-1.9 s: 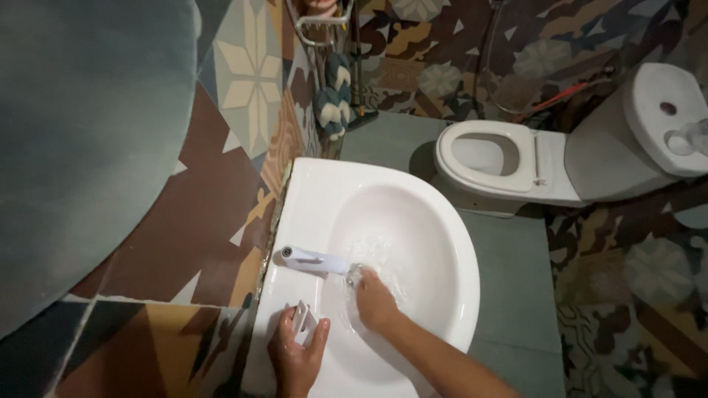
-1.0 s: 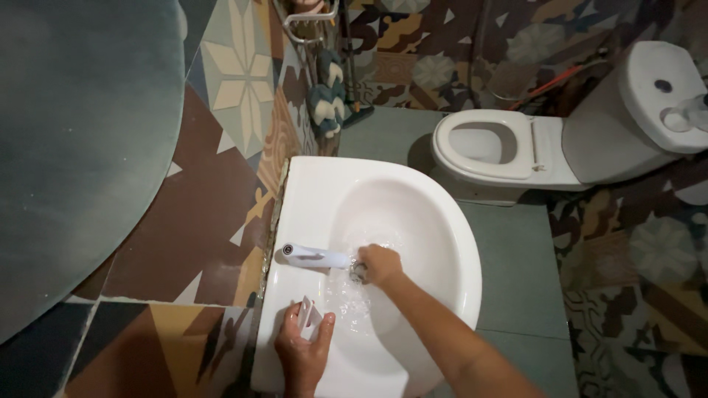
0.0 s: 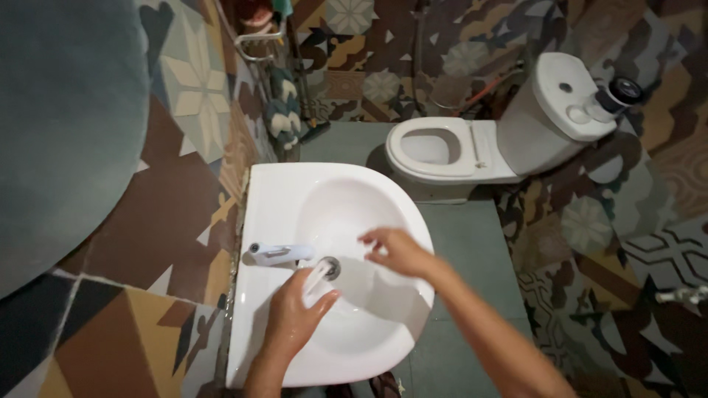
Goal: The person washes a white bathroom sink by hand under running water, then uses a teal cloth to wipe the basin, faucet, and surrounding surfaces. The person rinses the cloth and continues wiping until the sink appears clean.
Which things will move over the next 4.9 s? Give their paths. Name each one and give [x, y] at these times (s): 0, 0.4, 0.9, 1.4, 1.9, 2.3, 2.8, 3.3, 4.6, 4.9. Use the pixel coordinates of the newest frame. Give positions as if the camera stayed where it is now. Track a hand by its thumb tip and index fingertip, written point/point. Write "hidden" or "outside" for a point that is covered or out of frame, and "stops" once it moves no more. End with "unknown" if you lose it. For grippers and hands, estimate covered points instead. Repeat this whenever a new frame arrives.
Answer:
small white plastic holder: [316, 279] [373, 248] [323, 186] [385, 145] [380, 45] outside outside outside outside outside
teal cloth: [282, 7] [282, 7] [282, 7] [282, 7] [282, 7] [282, 7] [282, 7] [282, 7] outside [406, 90]
left hand: [334, 292]/[310, 269] [394, 242]/[386, 228] [342, 182]/[319, 185] [376, 132]/[362, 123] [355, 44]/[356, 48] outside outside outside/[316, 9] [332, 70]/[329, 74] [377, 85]/[369, 82]
right hand: [364, 258]/[357, 240] [461, 199]/[459, 194] [524, 233]/[519, 227] [459, 156]/[446, 126] [401, 48]/[396, 9] outside outside outside outside [424, 53]/[417, 60]

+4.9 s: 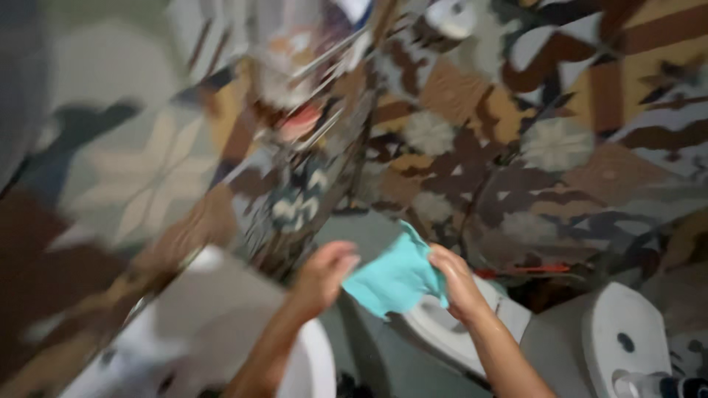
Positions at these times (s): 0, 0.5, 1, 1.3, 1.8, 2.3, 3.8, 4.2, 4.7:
teal cloth: [396, 276] outside outside outside outside outside outside outside outside
left hand: [354, 265]/[353, 252] outside outside outside outside outside outside outside outside
right hand: [434, 255]/[424, 255] outside/[481, 387] outside outside outside outside outside stops

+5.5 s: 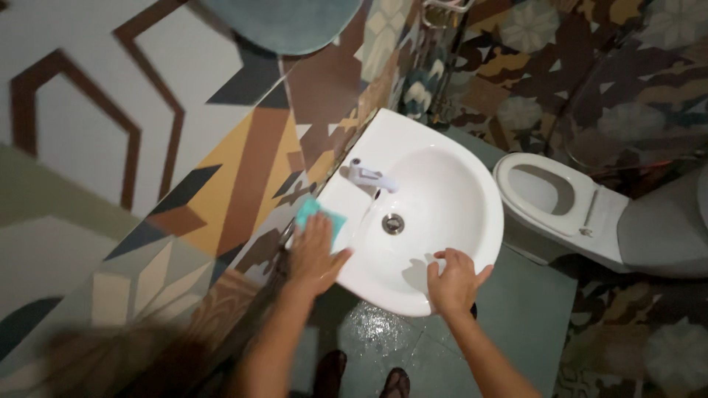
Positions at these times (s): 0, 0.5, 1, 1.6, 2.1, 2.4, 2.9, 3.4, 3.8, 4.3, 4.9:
teal cloth: [319, 219] [306, 238] [327, 218] [348, 204] [358, 202] [333, 232] [355, 171] [359, 164] [360, 169] [370, 177] [356, 177]
left hand: [352, 253]/[328, 218] [350, 265]/[319, 237] [360, 249]/[334, 217] [373, 239]/[355, 200] [376, 232]/[367, 203] [330, 225]/[331, 221] [343, 162]/[359, 145] [365, 153]/[370, 153] [366, 162]/[373, 158] [365, 161]/[378, 161] [347, 188]/[361, 170]
right hand: [436, 264]/[439, 260] [441, 260]/[444, 255] [440, 260]/[445, 254] [435, 259]/[440, 252] [439, 259]/[444, 253] [434, 259]/[439, 252] [435, 255]/[437, 249] [429, 253]/[431, 250] stops

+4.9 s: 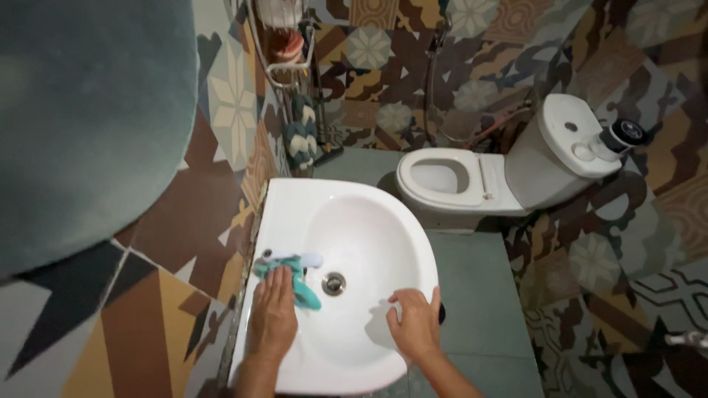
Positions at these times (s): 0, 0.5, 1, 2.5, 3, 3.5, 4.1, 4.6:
teal cloth: [288, 279] [289, 277] hidden [300, 307] [307, 344] [289, 220] [289, 201] [291, 193]
left hand: [285, 295]/[289, 269] [288, 282]/[291, 265] [324, 271]/[328, 263] [343, 321]/[324, 297] [334, 351]/[311, 327] [296, 221]/[273, 207] [333, 217]/[291, 188] [324, 210]/[293, 184]
right hand: [393, 311]/[393, 305] [394, 314]/[392, 306] [394, 313]/[393, 307] [406, 305]/[406, 298] [406, 313]/[405, 305] [399, 320]/[396, 303] [403, 274]/[409, 254] [406, 274]/[409, 257]

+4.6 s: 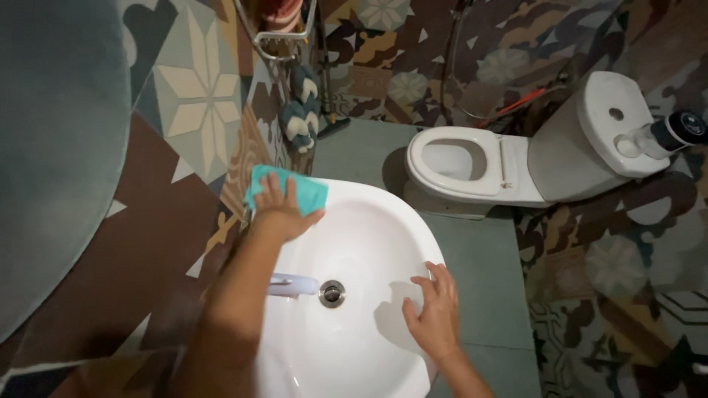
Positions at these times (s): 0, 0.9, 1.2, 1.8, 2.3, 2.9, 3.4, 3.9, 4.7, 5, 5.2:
teal cloth: [288, 192] [290, 212] [360, 179] [413, 212] [411, 230] [382, 363] [378, 332] [287, 357] [245, 310] [270, 335] [277, 325]
left hand: [324, 215]/[291, 180] [334, 220]/[298, 189] [409, 192]/[377, 165] [445, 259]/[442, 228] [443, 273]/[429, 225] [380, 389]/[398, 361] [400, 340]/[395, 316] outside/[306, 360] [287, 330]/[262, 292] [306, 371]/[285, 343] [334, 358]/[298, 340]
right hand: [409, 301]/[415, 282] [417, 300]/[420, 284] [465, 299]/[469, 287] [495, 345]/[492, 333] [498, 352]/[497, 344] [469, 326]/[464, 317] [462, 343]/[455, 333] [400, 327]/[398, 308] [374, 319]/[377, 306] [372, 322]/[375, 311] [386, 321]/[387, 307]

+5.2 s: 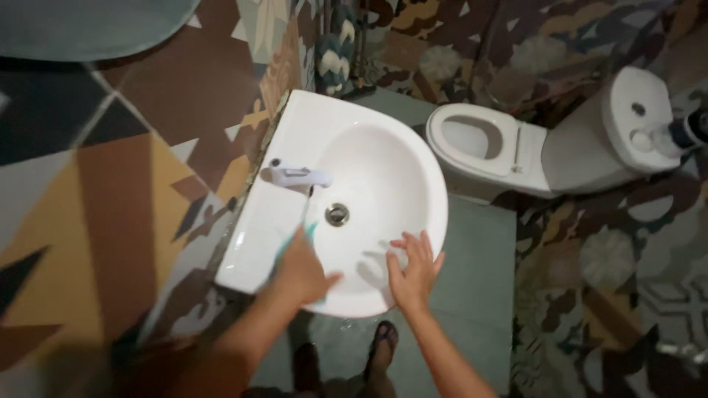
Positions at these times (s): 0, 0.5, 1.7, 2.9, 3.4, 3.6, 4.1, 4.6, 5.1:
teal cloth: [299, 241] [414, 188] [357, 177] [380, 174] [331, 191] [331, 237] [336, 233] [343, 228] [354, 224]
left hand: [346, 277]/[314, 261] [441, 181]/[410, 171] [394, 198]/[373, 172] [415, 184]/[391, 170] [353, 251]/[326, 214] [371, 260]/[341, 238] [338, 218]/[346, 208] [318, 207]/[323, 196] [348, 213]/[344, 200]
right hand: [397, 256]/[399, 246] [487, 237]/[480, 228] [424, 191]/[431, 170] [444, 183]/[443, 169] [439, 181]/[440, 167] [434, 184]/[436, 169] [379, 240]/[370, 192] [354, 233]/[353, 215] [360, 228]/[353, 210]

